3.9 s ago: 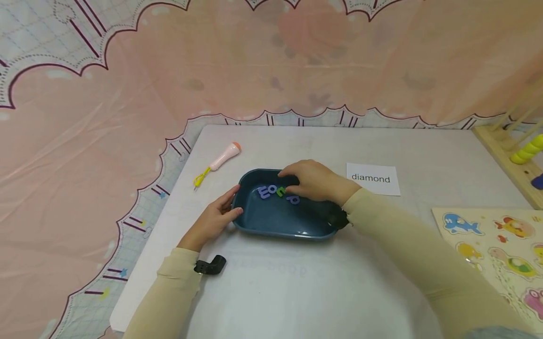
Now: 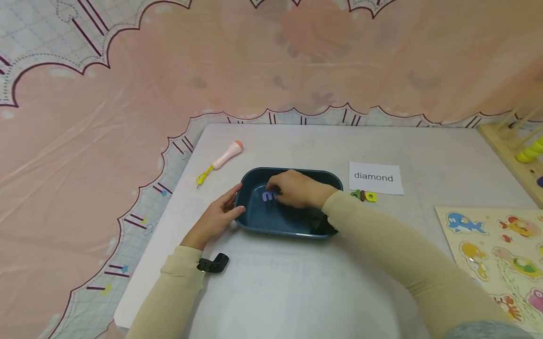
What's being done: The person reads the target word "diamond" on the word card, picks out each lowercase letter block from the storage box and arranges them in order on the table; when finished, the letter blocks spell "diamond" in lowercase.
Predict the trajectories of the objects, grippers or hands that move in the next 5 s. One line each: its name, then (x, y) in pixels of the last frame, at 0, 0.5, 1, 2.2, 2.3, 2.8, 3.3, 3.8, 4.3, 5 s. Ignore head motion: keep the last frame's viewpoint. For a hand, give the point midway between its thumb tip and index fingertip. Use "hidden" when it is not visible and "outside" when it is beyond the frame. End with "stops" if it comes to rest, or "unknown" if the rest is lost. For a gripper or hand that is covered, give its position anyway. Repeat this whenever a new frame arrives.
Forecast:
purple letter m block: (268, 196) (293, 181) (322, 179) (385, 191) (386, 192) (387, 197) stops
right hand: (265, 193) (290, 179) (322, 177) (382, 191) (384, 191) (385, 195) (382, 197) (382, 197) (381, 197) (376, 183)

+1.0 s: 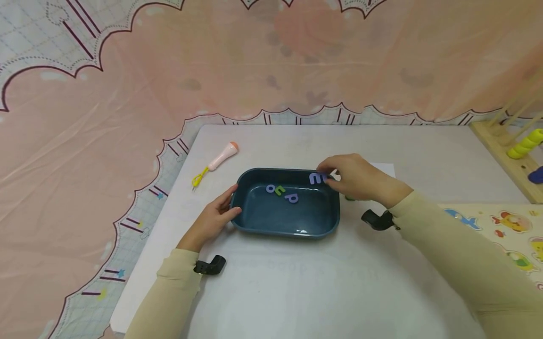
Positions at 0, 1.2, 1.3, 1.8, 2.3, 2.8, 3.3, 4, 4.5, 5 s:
purple letter m block: (316, 178) (380, 189) (381, 190) (381, 195) stops
right hand: (317, 176) (377, 189) (379, 190) (380, 193) (377, 196) (377, 195) (376, 196) (371, 181) (340, 177) (313, 175)

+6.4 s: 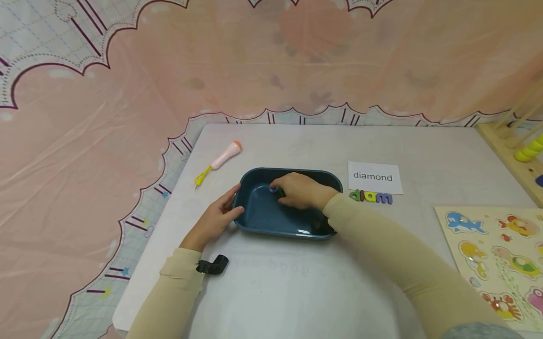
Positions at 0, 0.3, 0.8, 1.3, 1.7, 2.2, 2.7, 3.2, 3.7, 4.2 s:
purple letter o block: (273, 188) (273, 189) (273, 192) (273, 195) (273, 198) (275, 203) (274, 204) (274, 198) (284, 191) (302, 180)
right hand: (268, 194) (267, 195) (268, 197) (264, 200) (265, 199) (265, 201) (267, 203) (266, 198) (278, 191) (297, 180)

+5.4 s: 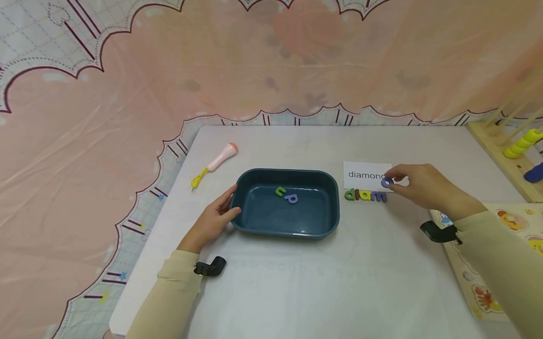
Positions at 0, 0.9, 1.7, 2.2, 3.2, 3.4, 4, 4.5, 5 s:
purple letter o block: (387, 183) (393, 196) (391, 197) (391, 196) (389, 197) (389, 197) (387, 196) stops
right hand: (380, 183) (388, 195) (386, 197) (387, 193) (384, 196) (382, 196) (381, 196) stops

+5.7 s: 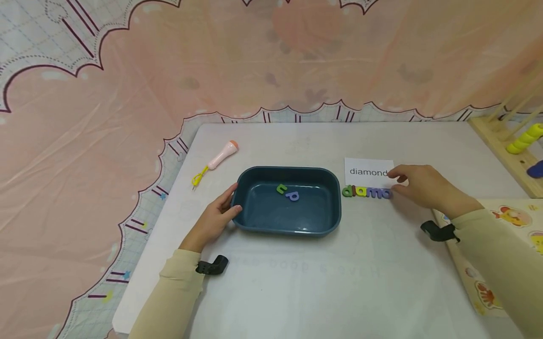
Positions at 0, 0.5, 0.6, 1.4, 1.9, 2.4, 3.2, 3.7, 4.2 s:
right hand: (384, 182) (362, 177) (354, 177) (300, 177) (282, 183) (274, 186) (273, 193) stops

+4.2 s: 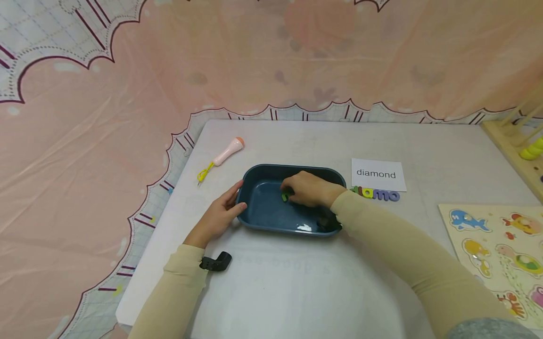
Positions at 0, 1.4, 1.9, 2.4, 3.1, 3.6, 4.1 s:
green letter n block: (286, 196) (311, 178) (349, 177) (382, 182) (407, 192) stops
right hand: (279, 195) (307, 178) (345, 178) (376, 183) (401, 190) (400, 193) (399, 195)

